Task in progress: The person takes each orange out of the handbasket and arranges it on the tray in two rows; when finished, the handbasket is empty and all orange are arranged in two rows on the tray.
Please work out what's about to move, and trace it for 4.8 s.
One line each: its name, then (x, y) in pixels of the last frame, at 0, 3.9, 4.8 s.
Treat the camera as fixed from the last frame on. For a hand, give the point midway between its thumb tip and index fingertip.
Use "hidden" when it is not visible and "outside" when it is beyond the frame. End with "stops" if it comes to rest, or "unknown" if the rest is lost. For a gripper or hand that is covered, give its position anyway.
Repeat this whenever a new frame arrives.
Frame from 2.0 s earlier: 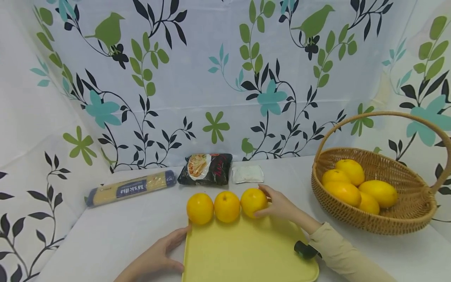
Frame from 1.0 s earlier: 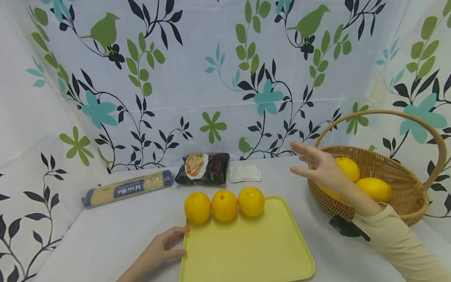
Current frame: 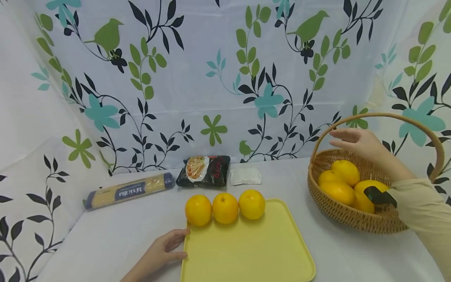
orange: (337, 193) (343, 157) (286, 192)
right hand: (328, 137) (344, 148) (283, 184)

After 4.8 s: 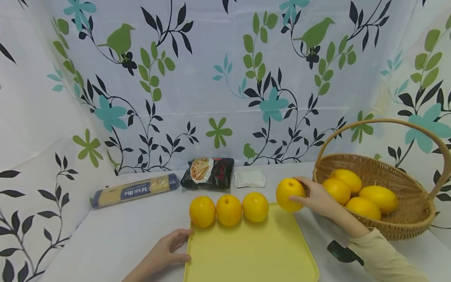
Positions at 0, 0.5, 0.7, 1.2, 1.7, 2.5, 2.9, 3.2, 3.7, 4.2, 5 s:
orange: (290, 195) (283, 204) stops
right hand: (287, 187) (279, 196) (278, 197) (277, 196) (276, 198) (278, 201) (278, 199) stops

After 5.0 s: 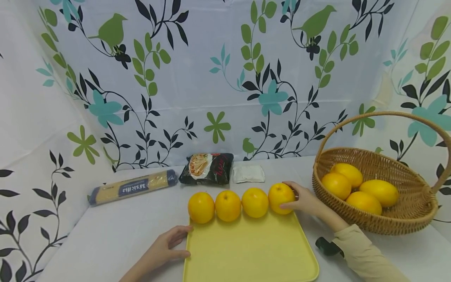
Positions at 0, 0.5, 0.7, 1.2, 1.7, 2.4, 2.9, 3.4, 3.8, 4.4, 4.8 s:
right hand: (277, 192) (277, 191) (279, 190) (285, 176) (317, 153) (334, 145) (332, 157) (329, 167) (329, 180) (330, 182) (332, 177)

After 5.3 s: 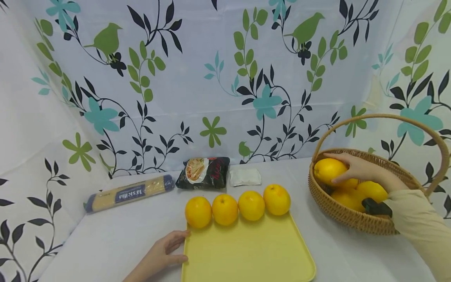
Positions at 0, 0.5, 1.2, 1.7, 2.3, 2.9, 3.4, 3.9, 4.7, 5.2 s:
orange: (330, 172) (336, 169) (340, 168) (310, 179) (257, 199) (221, 232) (203, 258) (198, 269) stops
left hand: (187, 243) (186, 243) (186, 247) (185, 251) (185, 252) (185, 251) (185, 252) (185, 251) stops
right hand: (325, 167) (330, 164) (337, 161) (307, 172) (256, 193) (220, 223) (202, 251) (198, 262) stops

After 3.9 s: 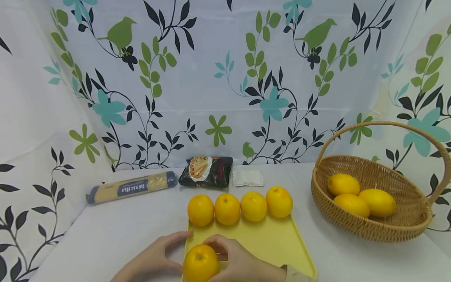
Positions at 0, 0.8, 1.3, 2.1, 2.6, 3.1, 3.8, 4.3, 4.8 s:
right hand: (201, 258) (201, 263) (201, 261) (200, 262) (197, 261) (200, 261) (203, 260) (196, 266) (198, 261)

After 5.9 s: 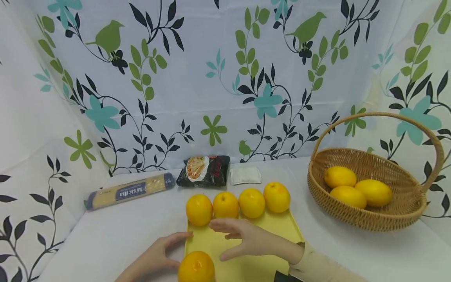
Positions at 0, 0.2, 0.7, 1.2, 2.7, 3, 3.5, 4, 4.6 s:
right hand: (212, 235) (226, 221) (271, 165) (308, 133) (325, 152) (325, 156) (325, 162) (326, 173) (327, 170)

